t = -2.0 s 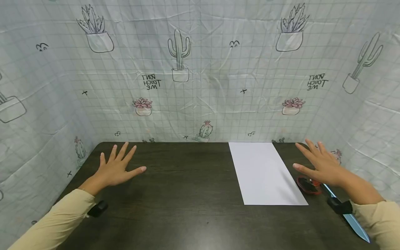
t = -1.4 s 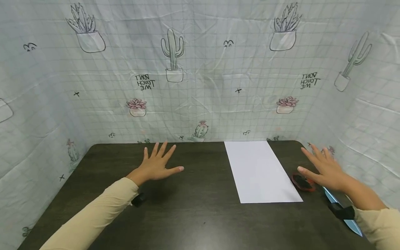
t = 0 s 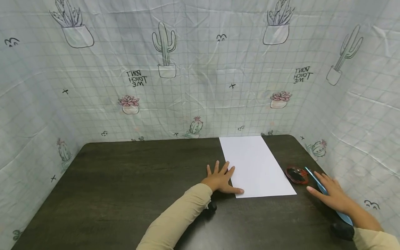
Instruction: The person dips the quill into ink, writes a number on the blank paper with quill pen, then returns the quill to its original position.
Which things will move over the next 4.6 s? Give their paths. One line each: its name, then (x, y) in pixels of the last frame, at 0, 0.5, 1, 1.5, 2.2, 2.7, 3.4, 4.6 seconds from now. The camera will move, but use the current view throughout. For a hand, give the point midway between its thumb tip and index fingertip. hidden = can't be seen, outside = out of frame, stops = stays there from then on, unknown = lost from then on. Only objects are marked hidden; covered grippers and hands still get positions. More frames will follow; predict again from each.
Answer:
blue feather quill pen: (329, 195) (329, 195) (326, 193) (324, 192) (319, 190) (314, 188) (328, 183) (340, 179)
right hand: (317, 177) (318, 178) (318, 177) (320, 176) (320, 170) (321, 168) (322, 169) (314, 171)

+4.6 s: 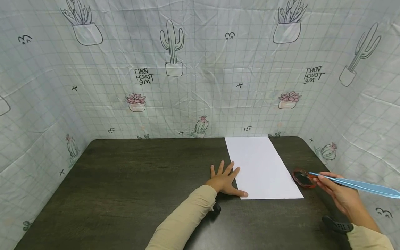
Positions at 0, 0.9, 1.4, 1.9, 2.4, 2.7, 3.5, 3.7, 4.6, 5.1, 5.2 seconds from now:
blue feather quill pen: (352, 184) (337, 167) (335, 167) (335, 167) (334, 168) (333, 169) (333, 170) (333, 171) (313, 154) (289, 146) (287, 146)
right hand: (323, 175) (315, 176) (315, 177) (315, 176) (314, 176) (314, 177) (314, 177) (314, 177) (294, 158) (275, 151) (273, 150)

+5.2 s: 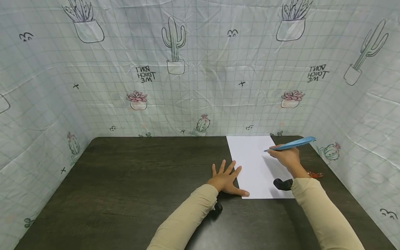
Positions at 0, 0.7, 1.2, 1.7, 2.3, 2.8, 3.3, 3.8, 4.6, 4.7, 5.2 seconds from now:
blue feather quill pen: (290, 145) (282, 144) (283, 145) (283, 146) (282, 147) (281, 147) (280, 148) (280, 150) (281, 154) (282, 154) (286, 157)
right hand: (275, 150) (270, 149) (271, 149) (271, 149) (271, 150) (270, 150) (268, 152) (267, 154) (267, 159) (267, 160) (270, 163)

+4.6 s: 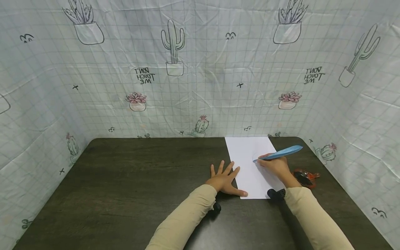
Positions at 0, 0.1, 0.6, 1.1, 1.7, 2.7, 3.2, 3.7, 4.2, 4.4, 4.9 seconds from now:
blue feather quill pen: (279, 154) (279, 155) (283, 158) (287, 160) (291, 161) (289, 157) (286, 157) (284, 158) (283, 160) stops
right hand: (265, 159) (265, 160) (268, 163) (271, 165) (277, 165) (274, 159) (270, 159) (269, 160) (267, 162) stops

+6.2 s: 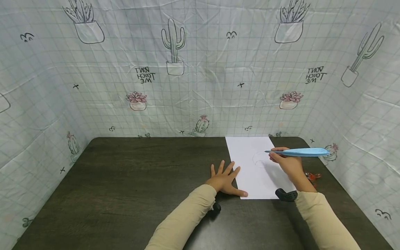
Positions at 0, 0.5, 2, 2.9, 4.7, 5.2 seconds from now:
blue feather quill pen: (297, 152) (313, 155) (309, 174) (307, 172) (311, 177) (322, 183)
right hand: (276, 151) (290, 151) (316, 161) (325, 155) (322, 159) (325, 163)

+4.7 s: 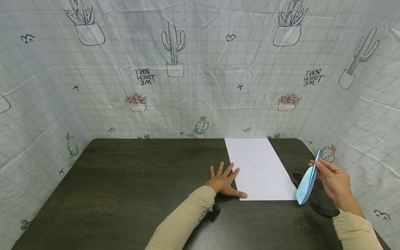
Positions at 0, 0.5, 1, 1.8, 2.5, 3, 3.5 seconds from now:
blue feather quill pen: (310, 178) (320, 184) (326, 188) (334, 192) (333, 194) stops

